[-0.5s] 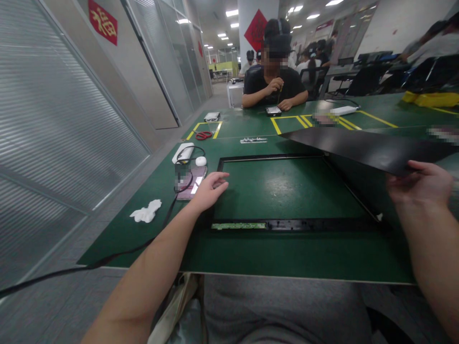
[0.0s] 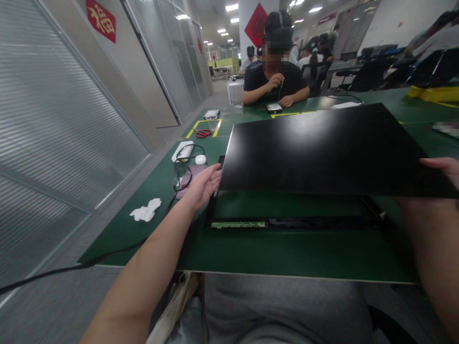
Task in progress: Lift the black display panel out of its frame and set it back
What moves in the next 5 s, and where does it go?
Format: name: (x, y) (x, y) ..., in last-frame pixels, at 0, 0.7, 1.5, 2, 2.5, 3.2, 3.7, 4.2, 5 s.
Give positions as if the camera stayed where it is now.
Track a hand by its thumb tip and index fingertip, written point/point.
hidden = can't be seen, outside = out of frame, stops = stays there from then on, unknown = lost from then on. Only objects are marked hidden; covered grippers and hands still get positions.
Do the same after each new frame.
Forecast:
black display panel: (316, 151) (289, 145) (282, 169) (284, 173) stops
left hand: (218, 168)/(222, 167) (214, 171)/(208, 156) (222, 181)/(215, 171) (226, 187)/(221, 175) (226, 189)/(221, 167) (230, 191)/(221, 167) stops
right hand: (422, 156)/(405, 155) (377, 178)/(366, 158) (357, 184)/(350, 168) (349, 185)/(347, 173) stops

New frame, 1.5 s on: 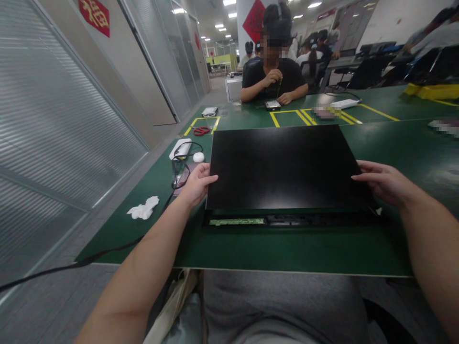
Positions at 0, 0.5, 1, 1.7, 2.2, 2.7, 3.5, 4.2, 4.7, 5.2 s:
black display panel: (280, 166) (282, 171) (282, 171) (283, 172) (282, 173) stops
left hand: (220, 178)/(213, 168) (224, 184)/(218, 173) (224, 186)/(219, 164) (228, 188)/(219, 164) stops
right hand: (354, 181)/(347, 165) (346, 181)/(344, 170) (346, 182)/(344, 171) (346, 183)/(346, 171) (345, 183)/(345, 171) (345, 184)/(346, 172) (344, 184)/(345, 170) (341, 184)/(340, 172) stops

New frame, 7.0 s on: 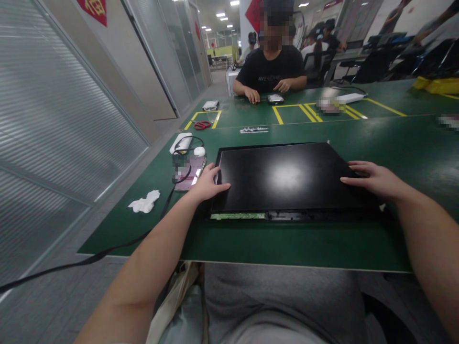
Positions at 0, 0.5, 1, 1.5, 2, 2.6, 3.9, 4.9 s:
left hand: (230, 186)/(223, 169) (230, 186)/(222, 171) (230, 186)/(222, 171) (230, 186)/(225, 172) (230, 185)/(222, 167) (218, 179)/(216, 165) (212, 166)/(205, 155) (222, 163)/(222, 158)
right hand: (343, 181)/(344, 171) (343, 182)/(347, 174) (341, 183)/(346, 175) (345, 178)/(343, 176) (350, 176)/(346, 170) stops

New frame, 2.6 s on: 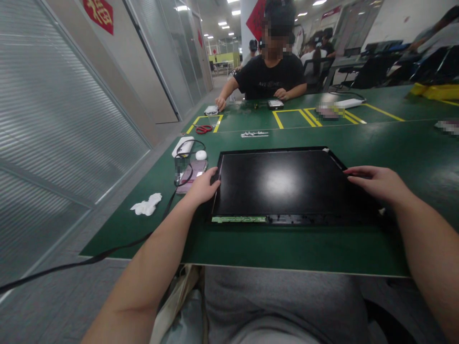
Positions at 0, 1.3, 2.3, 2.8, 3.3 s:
left hand: (219, 182)/(218, 168) (214, 169)/(207, 158) (223, 167)/(224, 161) (216, 161)/(226, 158) (221, 170)/(222, 155)

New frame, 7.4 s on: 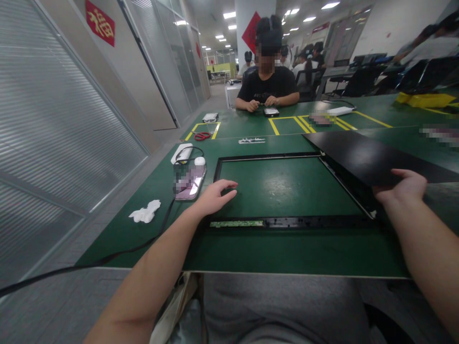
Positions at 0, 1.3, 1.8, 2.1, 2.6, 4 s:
black display panel: (369, 156) (307, 155) (282, 169) (276, 174) stops
left hand: (238, 192)/(240, 187) (206, 163)/(221, 169) (213, 182)/(213, 174) (207, 182)/(208, 173) (208, 182)/(207, 174) (215, 182)/(212, 175)
right hand: (392, 170)/(396, 169) (389, 162)/(386, 160) (355, 177)/(341, 161) (347, 178)/(337, 167) (355, 167)/(345, 163) (359, 167)/(346, 164)

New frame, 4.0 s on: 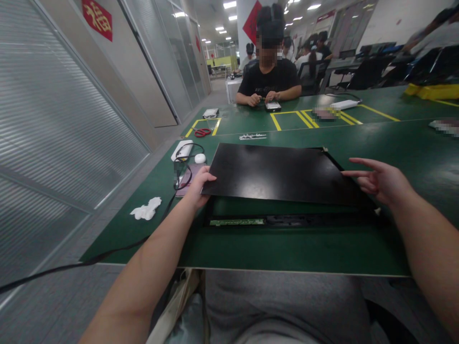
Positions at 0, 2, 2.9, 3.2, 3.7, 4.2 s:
black display panel: (280, 172) (282, 175) (282, 176) (282, 179) stops
left hand: (215, 179)/(212, 172) (218, 176)/(211, 177) (219, 177)/(212, 181) (222, 181)/(212, 188) (223, 184)/(215, 192) (224, 184)/(214, 192)
right hand: (364, 162)/(350, 159) (354, 165)/(346, 164) stops

